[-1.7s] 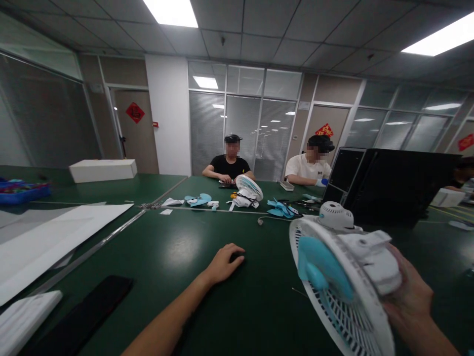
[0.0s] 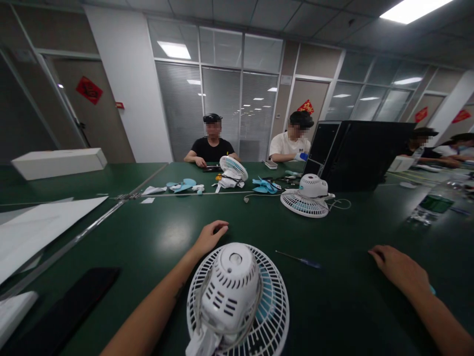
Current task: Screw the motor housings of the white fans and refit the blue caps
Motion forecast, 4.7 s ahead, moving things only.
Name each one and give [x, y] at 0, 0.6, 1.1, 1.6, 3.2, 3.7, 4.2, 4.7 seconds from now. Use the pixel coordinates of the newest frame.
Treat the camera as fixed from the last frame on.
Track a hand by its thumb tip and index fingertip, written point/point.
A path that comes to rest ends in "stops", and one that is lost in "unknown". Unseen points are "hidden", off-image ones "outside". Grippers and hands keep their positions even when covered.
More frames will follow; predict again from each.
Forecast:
white fan with blue blades: [236, 295] [236, 295] [237, 306] [238, 304] [240, 302] [240, 304] [241, 303] [242, 284]
purple-handled screwdriver: [301, 260] [301, 260] hidden hidden [344, 261] [304, 234] [246, 244] [248, 224]
left hand: [228, 228]/[229, 226] [214, 230]/[216, 229] [219, 255]/[234, 248] [220, 261]/[234, 254] [219, 261]/[234, 252] [234, 301]/[235, 244] [239, 305]/[234, 246] [242, 272]/[236, 232]
right hand: [371, 251]/[369, 256] [287, 242]/[283, 235] [237, 266]/[217, 252] [253, 291]/[220, 282] [341, 266]/[335, 266] [302, 229]/[305, 223] [249, 224]/[248, 217] [244, 202]/[244, 178]

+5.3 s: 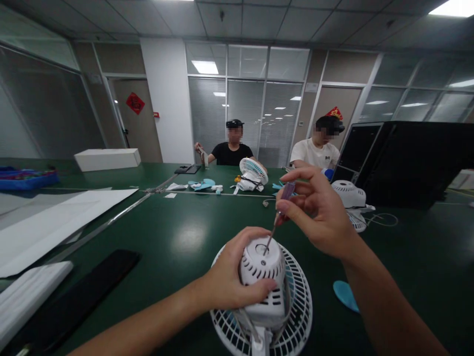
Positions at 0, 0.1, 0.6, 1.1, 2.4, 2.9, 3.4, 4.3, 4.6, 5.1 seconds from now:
purple-handled screwdriver: [280, 211] [282, 216] [277, 220] [280, 225] [289, 229] [285, 231] [283, 233] [292, 237] [288, 238] [322, 213]
left hand: [272, 286]/[270, 237] [272, 286]/[269, 236] [272, 286]/[271, 235] [273, 287]/[270, 235] [268, 261]/[272, 271] [267, 260]/[269, 273] [267, 260]/[269, 273] [268, 262]/[271, 270] stops
right hand: [275, 203]/[280, 184] [278, 205]/[284, 185] [269, 213]/[271, 192] [273, 212]/[264, 192] [275, 215]/[268, 200] [280, 212]/[271, 201] [277, 216]/[267, 204] [283, 225]/[282, 209] [285, 218]/[262, 202] [327, 174]/[332, 177]

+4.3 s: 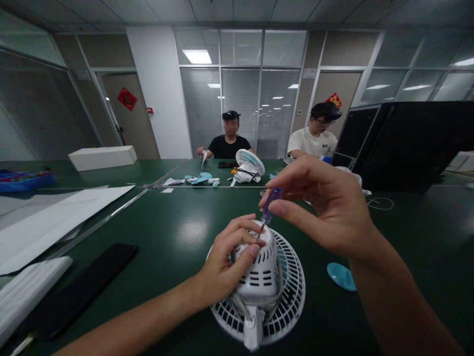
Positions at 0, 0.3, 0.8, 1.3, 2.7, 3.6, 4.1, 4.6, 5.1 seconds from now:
white fan with blue blades: [258, 278] [257, 279] [255, 280] [248, 283] [248, 284] [248, 283] [247, 289] [251, 289] [252, 286]
purple-handled screwdriver: [267, 214] [261, 213] [290, 182] [324, 314] [324, 314] [324, 314] [324, 314] [324, 314] hidden
round blue cap: [342, 276] [342, 276] [342, 276] [342, 276] [280, 221] [251, 236] [246, 235] [253, 239] [257, 236]
left hand: [258, 246]/[262, 254] [258, 245]/[261, 253] [257, 247]/[263, 254] [256, 247]/[261, 254] [260, 251]/[251, 207] [264, 257]/[251, 212] [259, 240]/[264, 226] [255, 242]/[265, 226] [270, 239]/[274, 233]
right hand: [266, 206]/[264, 190] [268, 199]/[244, 184] [309, 150]/[316, 154] [305, 246]/[310, 244] [285, 222]/[275, 217] [254, 231]/[242, 233] [252, 229]/[245, 232] [257, 261]/[260, 217] [262, 261]/[262, 227]

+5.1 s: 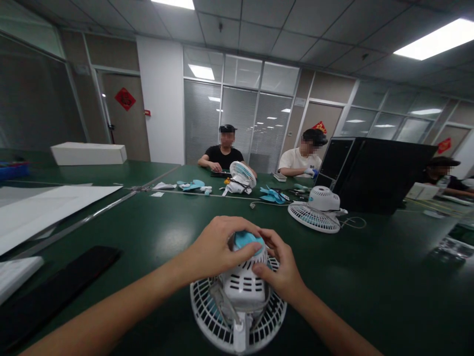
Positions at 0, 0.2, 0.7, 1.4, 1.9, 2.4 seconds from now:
left hand: [259, 245]/[263, 240] [255, 246]/[268, 240] [261, 248]/[262, 229] [241, 236]/[264, 246] [237, 229]/[243, 228] [237, 235]/[252, 241]
right hand: [251, 265]/[252, 234] [250, 263]/[251, 234] [249, 263]/[250, 234] [244, 267]/[253, 236] [245, 264]/[252, 232] [231, 284]/[248, 232]

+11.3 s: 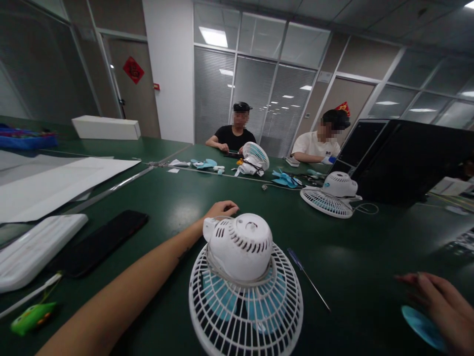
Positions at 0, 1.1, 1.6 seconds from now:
white fan with blue blades: [244, 277] [247, 271] [258, 274]
left hand: [238, 209]/[238, 212] [249, 282]/[268, 222] [281, 268]/[275, 228]
right hand: [412, 274]/[400, 278] [268, 216]/[262, 218] [262, 224]/[259, 227]

